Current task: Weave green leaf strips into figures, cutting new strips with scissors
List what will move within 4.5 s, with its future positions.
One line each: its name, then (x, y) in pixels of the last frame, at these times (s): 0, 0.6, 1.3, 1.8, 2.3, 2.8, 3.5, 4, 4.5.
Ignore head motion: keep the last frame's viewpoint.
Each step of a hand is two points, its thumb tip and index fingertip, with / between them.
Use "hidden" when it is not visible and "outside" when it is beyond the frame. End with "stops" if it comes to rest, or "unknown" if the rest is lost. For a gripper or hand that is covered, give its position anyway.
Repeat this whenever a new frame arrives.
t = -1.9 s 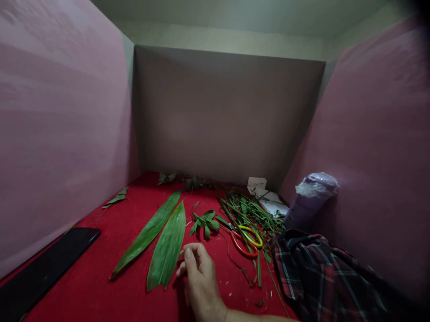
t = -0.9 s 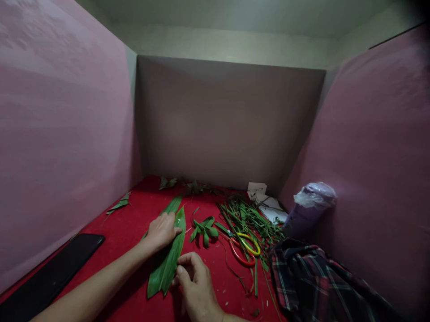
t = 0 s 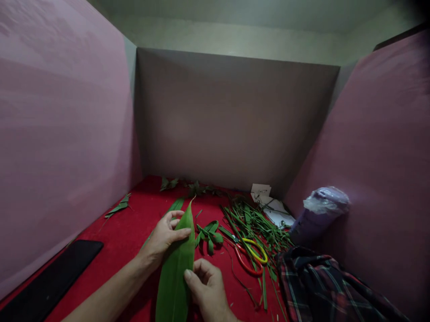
broad pointed green leaf: (177, 267) (200, 236) (203, 222) (200, 223) (201, 223) (202, 225) (201, 230) stops
left hand: (191, 226)/(184, 216) (201, 249)/(200, 252) (202, 250)/(202, 255) (199, 252)/(198, 253) (199, 250)/(196, 255) (198, 251)/(196, 257) (198, 253)/(196, 258) (198, 257)/(196, 263) (198, 259)/(201, 260)
right hand: (188, 269)/(189, 275) (209, 241)/(206, 245) (203, 245)/(203, 250) (199, 249)/(201, 255) (196, 251)/(199, 256) (196, 252)/(199, 257) (196, 254)/(197, 257) (197, 251)/(199, 256) (200, 248)/(199, 253)

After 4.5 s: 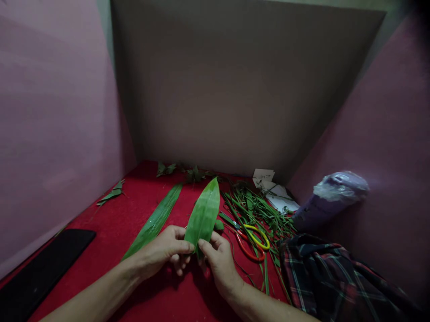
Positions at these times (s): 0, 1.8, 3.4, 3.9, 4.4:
broad pointed green leaf: (203, 217) (196, 236) (185, 253) (186, 262) (182, 266)

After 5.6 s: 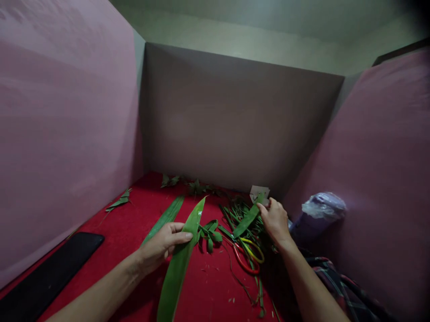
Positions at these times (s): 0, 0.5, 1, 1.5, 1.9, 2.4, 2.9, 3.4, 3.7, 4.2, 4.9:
broad pointed green leaf: (181, 259) (187, 246) (193, 236) (190, 235) (190, 232) (171, 210) (180, 218) (180, 219) (181, 219) (180, 221) (184, 226)
red and yellow handled scissors: (245, 250) (245, 250) (245, 250) (245, 250) (245, 250) (245, 250) (245, 250) (245, 250) (241, 250) (239, 251) (239, 282)
left hand: (194, 236)/(198, 236) (194, 228)/(194, 232) (200, 241)/(201, 240) (199, 239)/(198, 240) (199, 238)/(197, 238) (182, 217)/(179, 217) (189, 226)/(187, 226) (190, 227)/(187, 226) (190, 227)/(187, 228) (191, 228)/(188, 227) (195, 235)/(193, 233)
right hand: (256, 203)/(259, 203) (197, 254)/(198, 259) (202, 247)/(203, 256) (202, 246)/(202, 254) (201, 250)/(203, 258) (222, 227)/(220, 235) (242, 228)/(240, 233) (259, 238)/(257, 239) (254, 254)/(251, 255) (245, 251)/(243, 242) (245, 284)/(236, 254)

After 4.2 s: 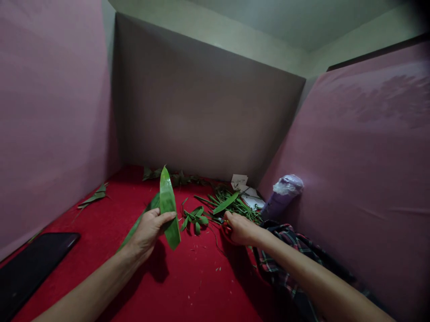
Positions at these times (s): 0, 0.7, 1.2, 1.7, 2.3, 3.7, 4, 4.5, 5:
broad pointed green leaf: (168, 207) (173, 212) (171, 211) (173, 210) (176, 216) (177, 219) (178, 221) (179, 223) (178, 226)
red and yellow handled scissors: (224, 225) (231, 239) (196, 249) (200, 250) (201, 250) (199, 253) stops
left hand: (179, 213)/(176, 213) (185, 217)/(182, 217) (182, 214)/(181, 213) (183, 216)/(181, 212) (187, 219)/(185, 214) (187, 219)/(187, 218) (188, 223)/(190, 218) (189, 224)/(190, 217) (186, 218)/(187, 217)
right hand: (228, 230)/(226, 223) (230, 252)/(222, 231) (187, 259)/(193, 245) (199, 261)/(192, 253) (199, 262)/(193, 253) (199, 262)/(193, 260) (199, 264)/(193, 261) (199, 263)/(194, 261) (195, 265)/(194, 262)

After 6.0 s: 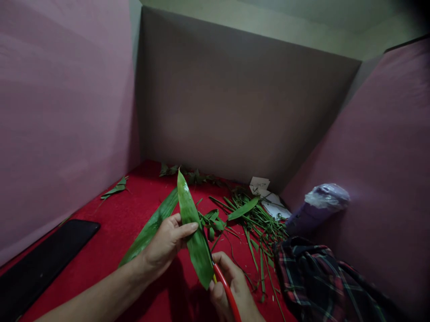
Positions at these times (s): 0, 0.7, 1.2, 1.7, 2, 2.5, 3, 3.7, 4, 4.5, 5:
broad pointed green leaf: (192, 230) (196, 235) (197, 236) (197, 240) (198, 242) (198, 242) (194, 247) (198, 249) stops
left hand: (201, 224)/(201, 223) (203, 229)/(205, 227) (203, 229)/(207, 229) (204, 232)/(207, 231) (206, 235)/(207, 234) (207, 236)/(207, 234) (201, 226)/(202, 226) (205, 232)/(207, 232) (206, 232)/(207, 234) (201, 225)/(203, 227) (203, 230)/(207, 229)
right hand: (212, 285)/(206, 272) (218, 284)/(205, 269) (213, 283)/(209, 274) (221, 286)/(206, 271) (222, 283)/(206, 271) (213, 279)/(210, 275) (212, 291)/(204, 278) (216, 286)/(205, 277) (212, 284)/(207, 278) (211, 288)/(205, 281) (217, 292)/(204, 279)

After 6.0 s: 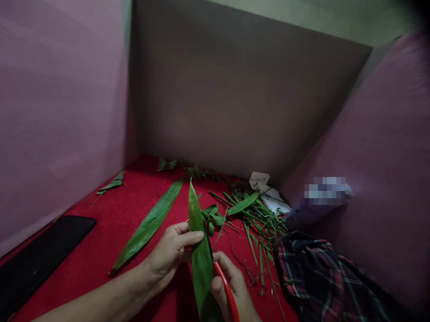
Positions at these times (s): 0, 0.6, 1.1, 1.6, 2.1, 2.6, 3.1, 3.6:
left hand: (205, 234)/(207, 234) (209, 245)/(211, 244) (205, 236)/(207, 236) (206, 235)/(206, 236) (205, 236)/(208, 236) (205, 237)/(206, 237) (206, 237)/(206, 237) (203, 226)/(203, 228)
right hand: (214, 279)/(205, 273) (220, 269)/(210, 265) (217, 278)/(206, 270) (214, 278)/(207, 272) (217, 275)/(209, 270) (214, 278)/(207, 272) (210, 278)/(206, 271) (209, 278)/(206, 271)

